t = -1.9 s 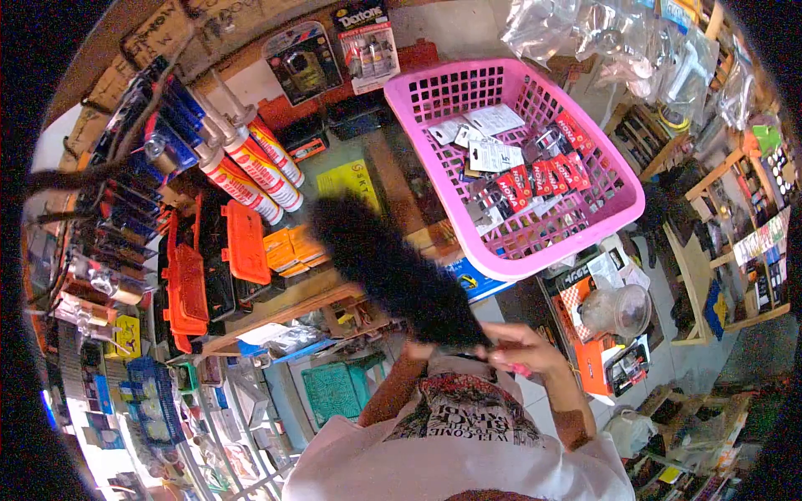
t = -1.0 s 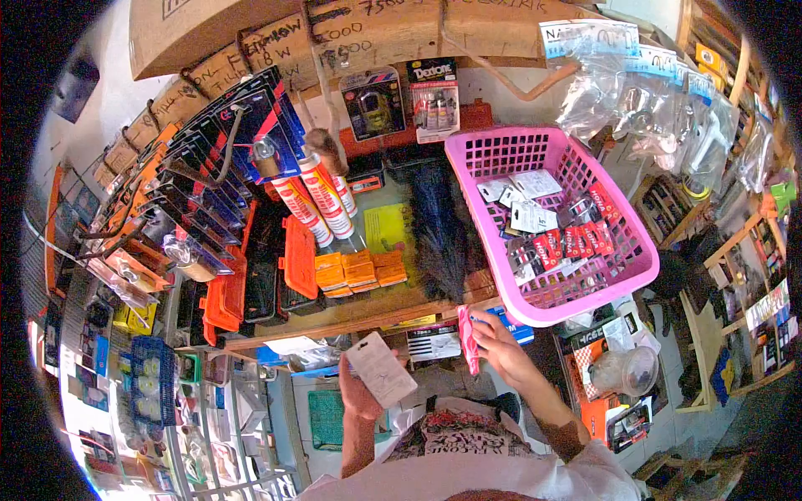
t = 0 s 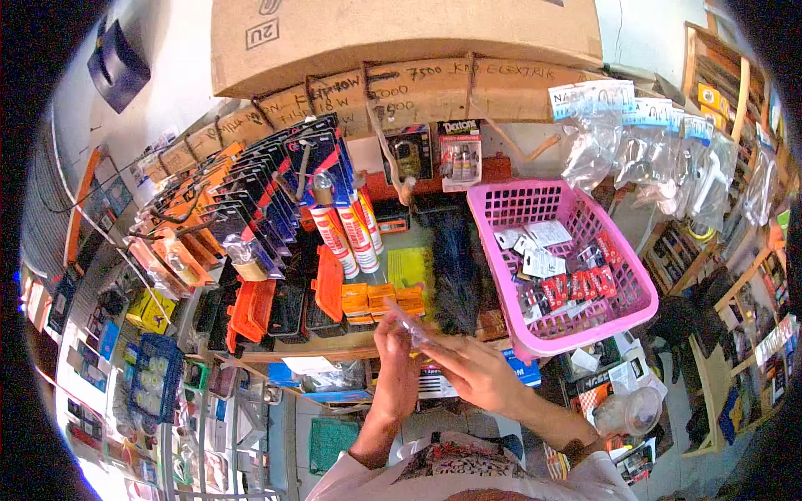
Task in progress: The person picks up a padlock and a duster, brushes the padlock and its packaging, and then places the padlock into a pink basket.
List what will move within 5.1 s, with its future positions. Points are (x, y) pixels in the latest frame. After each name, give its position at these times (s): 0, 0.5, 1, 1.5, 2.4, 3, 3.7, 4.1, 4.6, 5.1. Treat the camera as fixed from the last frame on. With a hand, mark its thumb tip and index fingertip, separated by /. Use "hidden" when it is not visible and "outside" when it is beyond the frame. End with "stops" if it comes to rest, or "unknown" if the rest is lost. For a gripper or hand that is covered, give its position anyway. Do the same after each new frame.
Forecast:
HONA padlock in red blister pack: (411, 327) (437, 273) (412, 246) (409, 249) (385, 172) (379, 154) stops
HONA padlock in red blister pack: (597, 252) (597, 252) (597, 252) (597, 252) (597, 252) (597, 252) (597, 252) (584, 245) (594, 246) (531, 430)
left hand: (385, 336)/(402, 308) (430, 347)/(333, 283) (407, 323)/(291, 249) (409, 334)/(297, 246) (390, 220)/(351, 193) (403, 232)/(369, 199) (473, 362)/(467, 320) (472, 380)/(473, 342) (480, 394)/(491, 366) (499, 430)/(542, 406)
right hand: (447, 371)/(429, 346) (463, 352)/(484, 285) (461, 334)/(479, 251) (460, 347)/(481, 261) (409, 208)/(416, 175) (402, 187)/(415, 157) (597, 241)/(611, 241) (597, 235)/(600, 228) (613, 235)/(616, 229) (562, 409)/(561, 406)

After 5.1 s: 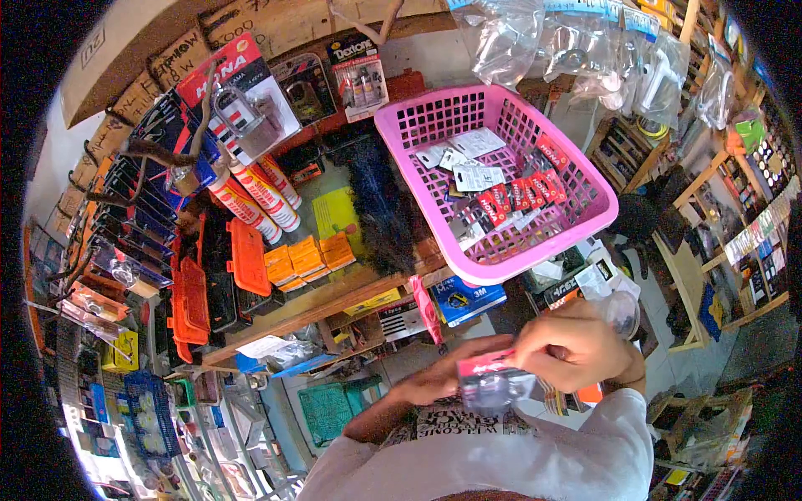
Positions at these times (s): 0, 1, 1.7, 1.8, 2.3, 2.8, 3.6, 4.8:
black feather duster with pink handle: (387, 219) (381, 223) (393, 327) (394, 342) (401, 331) (433, 364) (447, 407) (409, 332)
HONA padlock in red blister pack: (494, 381) (389, 332) (359, 292) (355, 287) (337, 338) (368, 376) (366, 394) hidden
left hand: (455, 387)/(504, 344) (350, 326)/(407, 307) (326, 323)/(355, 301) (326, 325)/(359, 294) (314, 326)/(339, 289) (333, 370)/(354, 340) (378, 397)/(396, 369) (365, 330)/(384, 308)
right hand: (522, 355)/(521, 353) (418, 263)/(389, 279) (481, 369)/(470, 361) (478, 379)/(470, 367) (464, 374)/(469, 379) (495, 400)/(492, 400) (509, 415)/(520, 420) (479, 372)/(475, 369)

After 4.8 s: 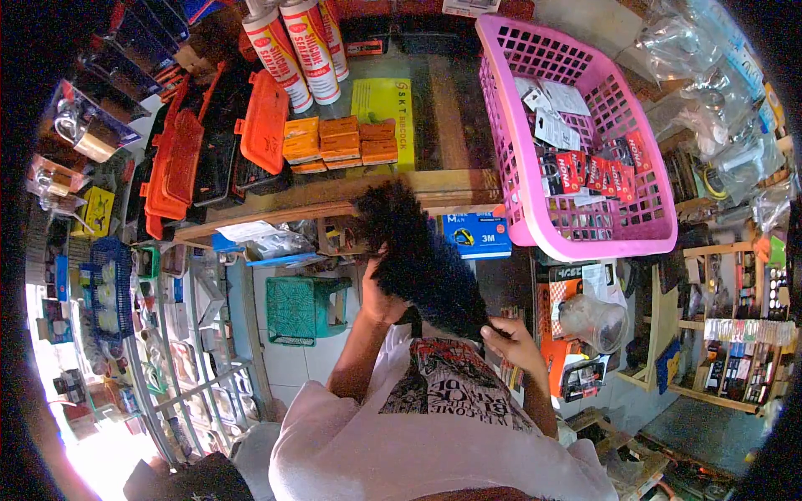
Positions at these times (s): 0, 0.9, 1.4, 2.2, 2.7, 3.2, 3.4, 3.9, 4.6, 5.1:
black feather duster with pink handle: (430, 267) (462, 273) (442, 293) (459, 269) (457, 265) (458, 261) (459, 261) (463, 254) (462, 245) (447, 239)
HONA padlock in red blister pack: hidden (391, 236) (413, 208) (411, 193) (408, 187) (410, 182) (413, 180) (423, 174) (431, 163) (417, 153)
left hand: (383, 249)/(412, 229) (365, 244)/(400, 222) (376, 221)/(423, 199) (378, 212)/(418, 192) (379, 210)/(416, 188) (383, 203)/(419, 183) (389, 202)/(427, 185) (406, 202)/(438, 182) (416, 198)/(447, 176) (395, 196)/(430, 165)
right hand: (482, 333)/(477, 326) (499, 345)/(505, 357) (495, 356)/(499, 358) (500, 345)/(508, 354) (501, 340)/(508, 349) (500, 336)/(507, 347) (498, 337)/(503, 346) (505, 330)/(514, 341) (508, 320)/(518, 326) (500, 311)/(500, 308)

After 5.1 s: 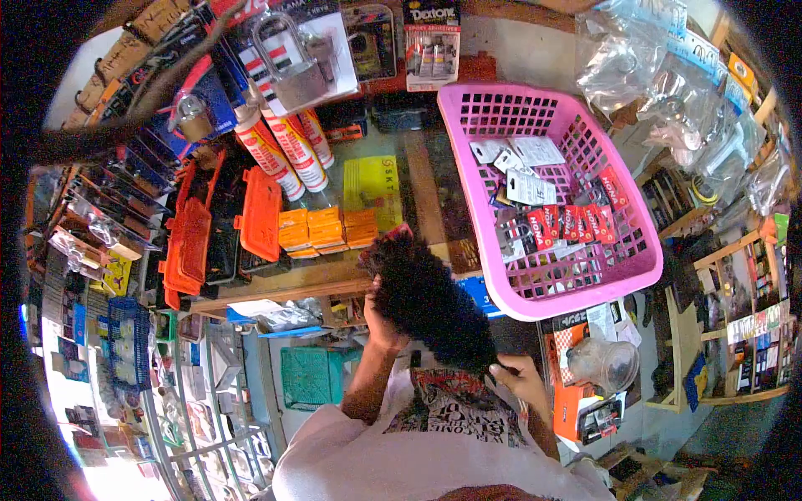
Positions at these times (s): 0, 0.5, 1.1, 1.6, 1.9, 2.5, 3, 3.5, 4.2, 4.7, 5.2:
black feather duster with pink handle: (436, 308) (434, 306) (436, 307) (435, 316) (438, 311) (459, 296) (468, 300) (447, 305) (442, 311) (436, 313) (452, 290)
HONA padlock in red blister pack: (391, 237) (395, 233) (392, 237) (400, 239) (396, 236) (395, 250) (406, 260) (396, 239) (400, 239) (401, 239) (398, 260)
left hand: (375, 277)/(405, 246) (375, 278)/(407, 248) (379, 278)/(409, 251) (378, 270)/(421, 245) (371, 265)/(420, 241) (377, 256)/(416, 231) (376, 251)/(410, 235) (376, 251)/(412, 229) (377, 252)/(422, 237) (369, 255)/(413, 232) (366, 253)/(427, 237)
right hand: (491, 369)/(493, 367) (490, 370)/(486, 358) (490, 373)/(487, 364) (489, 379)/(491, 370) (491, 378)/(493, 373) (493, 373)/(500, 382) (496, 372)/(498, 369) (491, 373)/(496, 382) (491, 375)/(501, 389) (489, 375)/(497, 390) (486, 374)/(492, 380)

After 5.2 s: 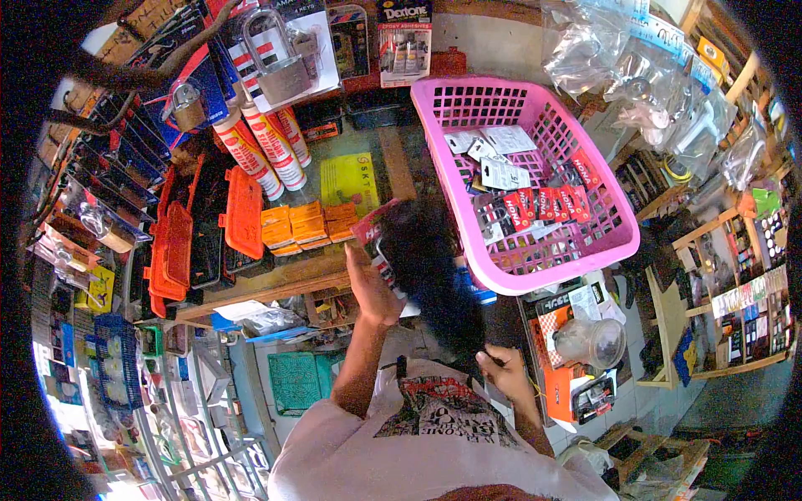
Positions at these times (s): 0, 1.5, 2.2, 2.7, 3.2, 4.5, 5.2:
black feather duster with pink handle: (435, 278) (431, 277) (448, 323) (467, 373) (484, 401) (407, 317) (387, 329)
HONA padlock in red blister pack: (381, 248) (413, 323) (382, 285) (422, 332) (445, 381) (340, 255) (319, 276)
left hand: (349, 243)/(408, 224) (374, 277)/(419, 281) (354, 279)/(390, 264) (384, 336)/(428, 303) (415, 390)/(450, 356) (313, 269)/(363, 252) (325, 300)/(357, 282)
right hand: (476, 358)/(482, 364) (485, 351)/(483, 342) (495, 377)/(493, 376) (530, 405)/(532, 406) (543, 421)/(552, 427) (466, 384)/(474, 389) (464, 387)/(462, 383)

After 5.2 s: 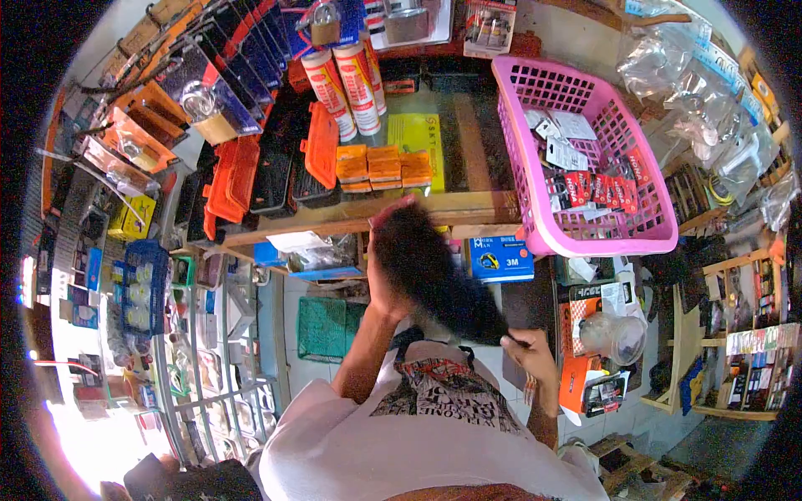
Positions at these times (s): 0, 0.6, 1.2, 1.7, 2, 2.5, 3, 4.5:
black feather duster with pink handle: (439, 278) (446, 285) (452, 269) (472, 255) (448, 277) (427, 296) (446, 286) (421, 277)
HONA padlock in red blister pack: (392, 212) (394, 223) (397, 246) (412, 236) (408, 208) (401, 226) (370, 240) (355, 255)
left hand: (395, 234)/(425, 224) (389, 239)/(424, 222) (375, 238)/(425, 216) (380, 223)/(428, 212) (387, 224)/(434, 207) (360, 237)/(414, 210) (341, 242)/(386, 216) (345, 255)/(381, 226)
right hand: (501, 345)/(498, 342) (500, 348)/(495, 343) (503, 340)/(500, 337) (509, 335)/(504, 331) (507, 334)/(503, 332) (493, 342)/(497, 346) (503, 336)/(515, 349) (474, 342)/(478, 346)

